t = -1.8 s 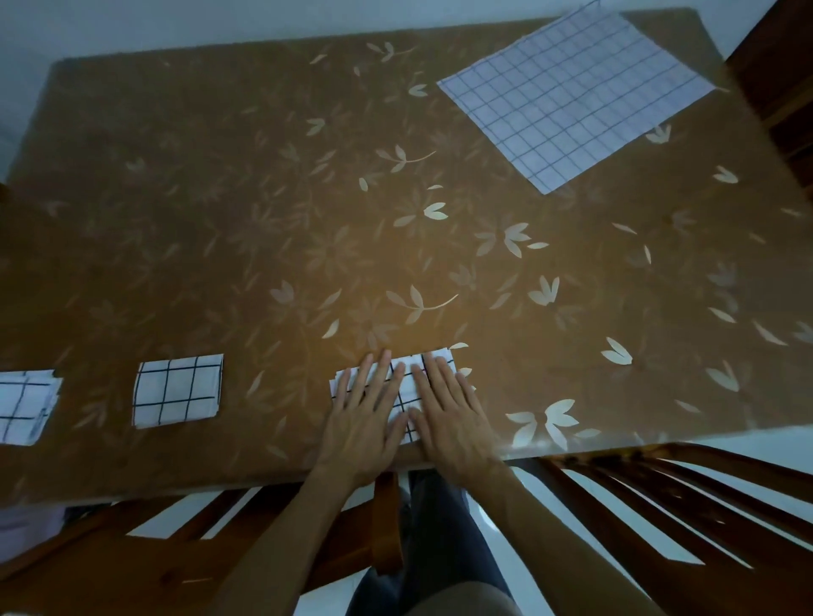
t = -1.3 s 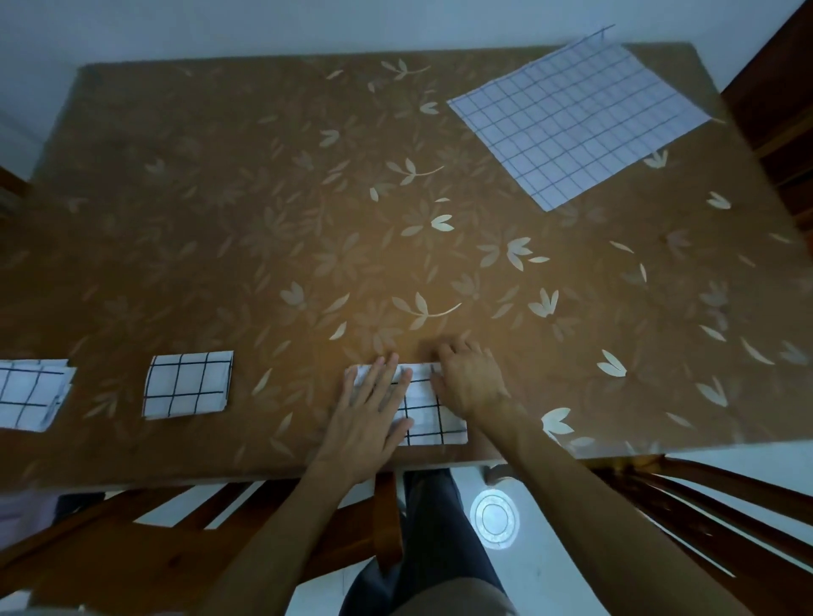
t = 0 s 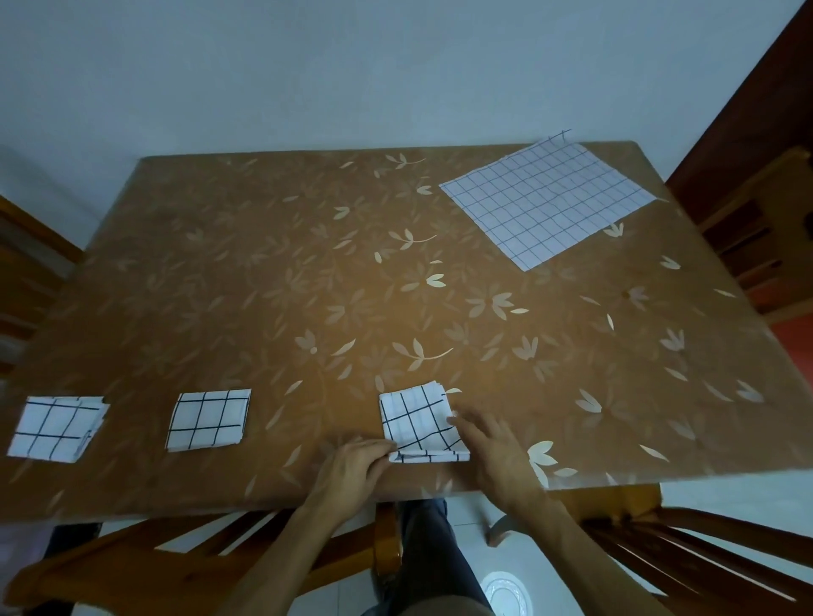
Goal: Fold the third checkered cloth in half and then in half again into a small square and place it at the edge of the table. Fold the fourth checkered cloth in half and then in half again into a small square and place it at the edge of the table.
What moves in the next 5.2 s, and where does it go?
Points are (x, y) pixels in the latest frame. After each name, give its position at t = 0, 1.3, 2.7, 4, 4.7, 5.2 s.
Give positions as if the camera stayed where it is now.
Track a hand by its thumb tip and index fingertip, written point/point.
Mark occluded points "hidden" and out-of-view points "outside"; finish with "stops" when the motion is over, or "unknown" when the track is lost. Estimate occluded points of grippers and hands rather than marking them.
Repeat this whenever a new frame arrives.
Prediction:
left hand: (387, 455)/(398, 440) (393, 420)/(381, 403) (392, 436)/(404, 392) outside outside outside
right hand: (461, 467)/(447, 422) (451, 419)/(460, 411) (418, 424)/(430, 393) outside outside outside

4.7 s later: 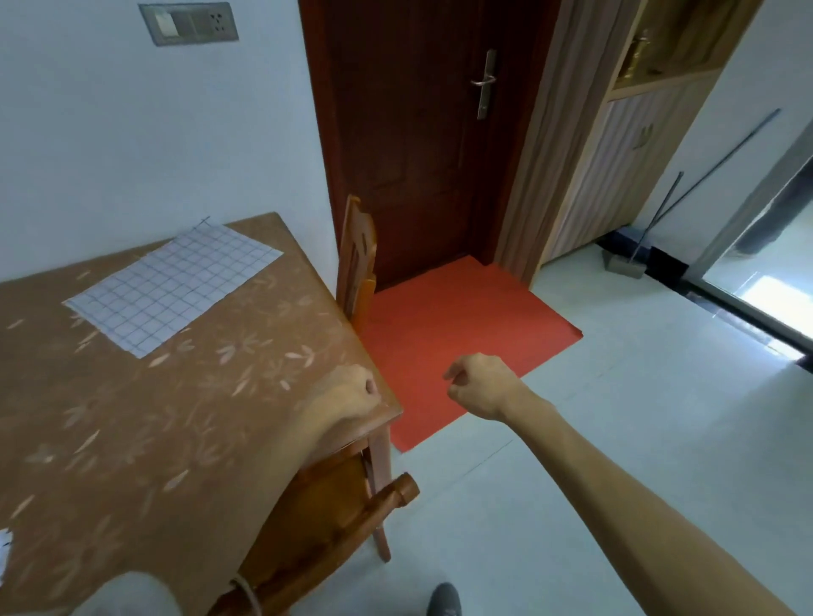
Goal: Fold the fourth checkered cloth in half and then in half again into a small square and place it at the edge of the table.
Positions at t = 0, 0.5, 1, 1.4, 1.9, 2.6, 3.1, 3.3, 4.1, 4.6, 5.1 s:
white checkered cloth: (174, 285) (174, 285) (174, 285) (174, 285) (174, 285) (183, 285) (204, 273) (219, 276) (259, 277) (259, 283) (248, 303)
left hand: (375, 392)/(373, 401) (394, 339)/(396, 342) (382, 266)/(377, 274) (350, 249)/(351, 255) (294, 217)/(294, 224) (280, 254)/(258, 249) (269, 247)/(274, 252) (273, 258)/(281, 258) (312, 278)/(291, 282) (262, 289)/(261, 300) (210, 317)/(216, 322)
right hand: (456, 384)/(445, 378) (468, 307)/(457, 307) (431, 237)/(419, 241) (390, 214)/(378, 219) (318, 197)/(310, 202) (283, 218)/(274, 225) (275, 229)/(249, 226) (281, 230)/(261, 235) (289, 222)/(290, 226) (291, 220)/(281, 229) (257, 242)/(257, 249)

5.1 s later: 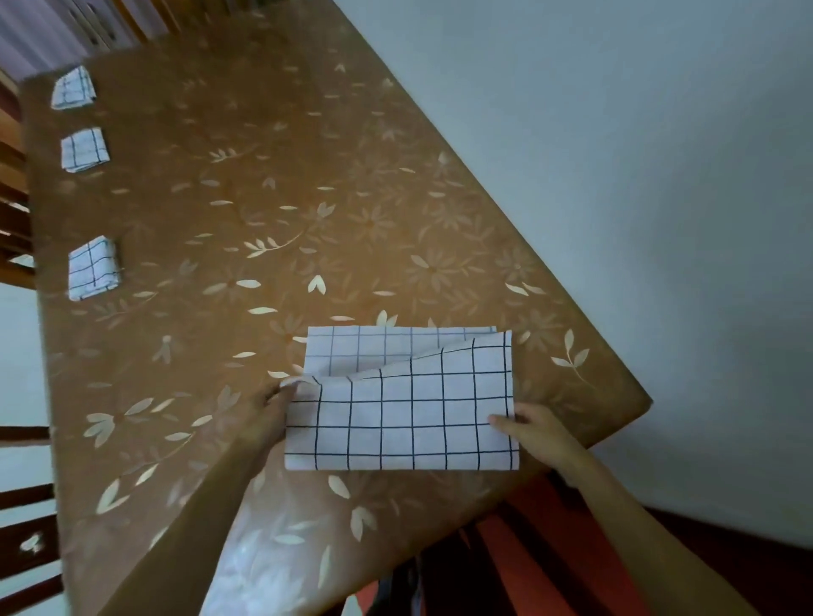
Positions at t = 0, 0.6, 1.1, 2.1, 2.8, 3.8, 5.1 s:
white checkered cloth: (404, 401) (406, 396) (406, 394) (406, 392) (391, 418) (377, 479) (381, 455)
left hand: (296, 384)/(305, 388) (302, 445)/(295, 422) (395, 447)/(396, 419) (333, 457)/(337, 414) (435, 568)/(440, 514) (299, 507)/(318, 500) (312, 484)/(314, 461)
right hand: (487, 415)/(483, 412) (493, 401)/(496, 416) (439, 443)/(438, 406) (497, 442)/(516, 427) (441, 530)/(444, 544) (444, 533)/(436, 510) (442, 500)/(455, 468)

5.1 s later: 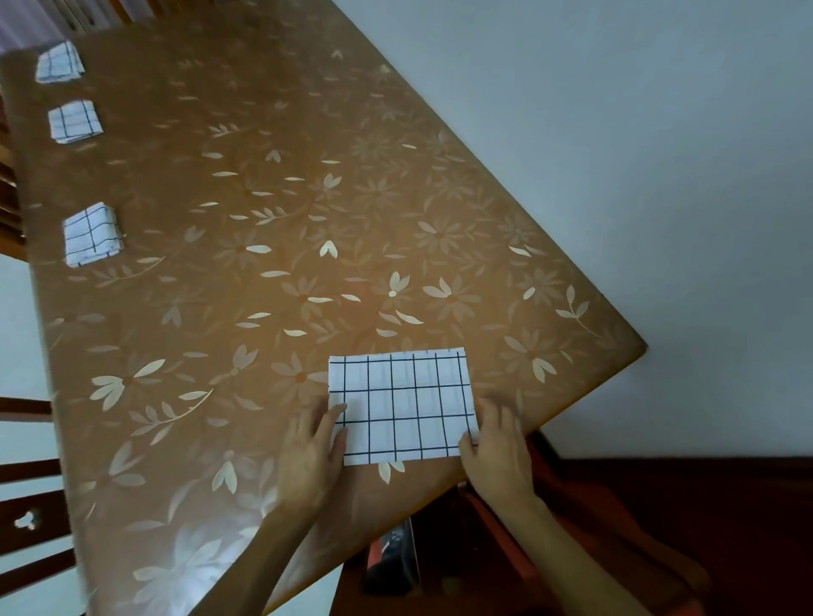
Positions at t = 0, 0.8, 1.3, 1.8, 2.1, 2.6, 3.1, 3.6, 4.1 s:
white checkered cloth: (401, 406) (403, 403) (404, 403) (387, 431) (430, 418) (406, 441) (404, 467) (410, 453) (407, 438)
left hand: (341, 428)/(339, 409) (378, 437)/(361, 393) (379, 434)/(357, 391) (408, 445)/(424, 422) (401, 418)/(404, 414) (361, 433)/(365, 420) (338, 436)/(348, 436) (354, 428)/(362, 416) (355, 441)/(368, 397)
right hand: (468, 436)/(478, 408) (442, 426)/(456, 390) (462, 463)/(463, 454) (436, 438)/(437, 423) (478, 456)/(505, 383) (441, 439)/(433, 423) (459, 431)/(442, 438) (446, 414)/(441, 389) (438, 416)/(440, 384)

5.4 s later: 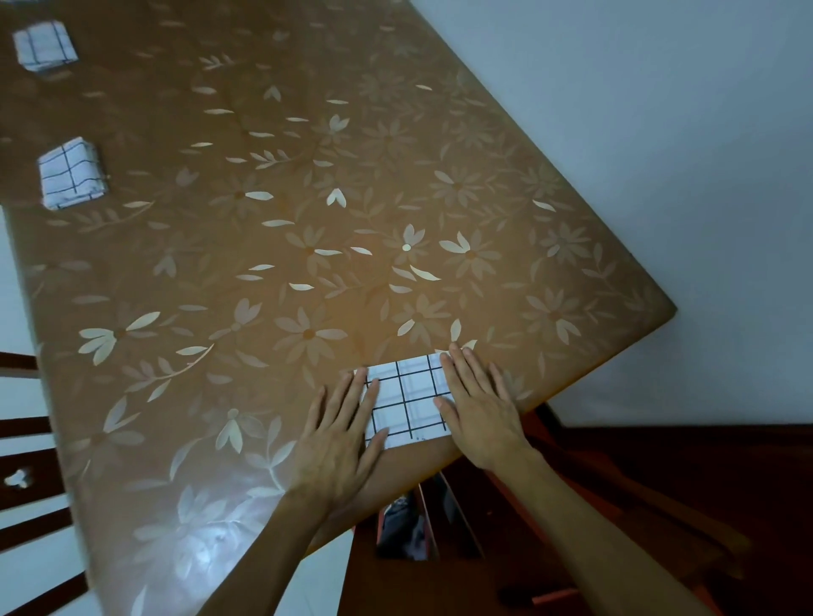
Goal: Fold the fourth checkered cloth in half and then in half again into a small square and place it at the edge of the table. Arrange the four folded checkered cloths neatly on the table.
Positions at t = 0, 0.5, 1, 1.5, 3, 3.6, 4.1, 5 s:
white checkered cloth: (409, 400) (418, 408) (401, 395) (421, 406) (416, 409) (412, 412) (416, 417) outside
left hand: (383, 428)/(369, 381) (379, 430)/(374, 378) (384, 400)/(380, 382) (389, 414)/(394, 404) (412, 428)/(407, 385) (399, 432)/(385, 381) (403, 406)/(394, 376) outside
right hand: (439, 395)/(447, 351) (430, 366)/(419, 360) (432, 392)/(424, 384) (456, 401)/(445, 380) (414, 428)/(420, 385) (435, 429)/(437, 382) (435, 413)/(436, 411) outside

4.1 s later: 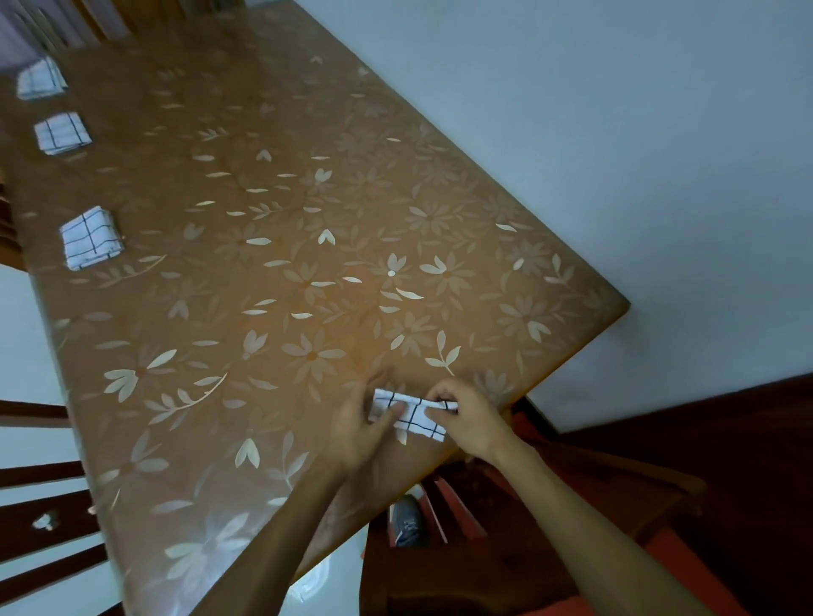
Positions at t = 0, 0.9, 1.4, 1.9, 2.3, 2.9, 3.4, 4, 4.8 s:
white checkered cloth: (413, 414) outside outside outside outside outside outside outside (75, 177)
left hand: (401, 404)/(391, 380) outside outside outside outside outside outside outside (49, 173)/(64, 169)
right hand: (430, 410)/(430, 408) outside outside outside outside outside outside outside (68, 193)/(84, 177)

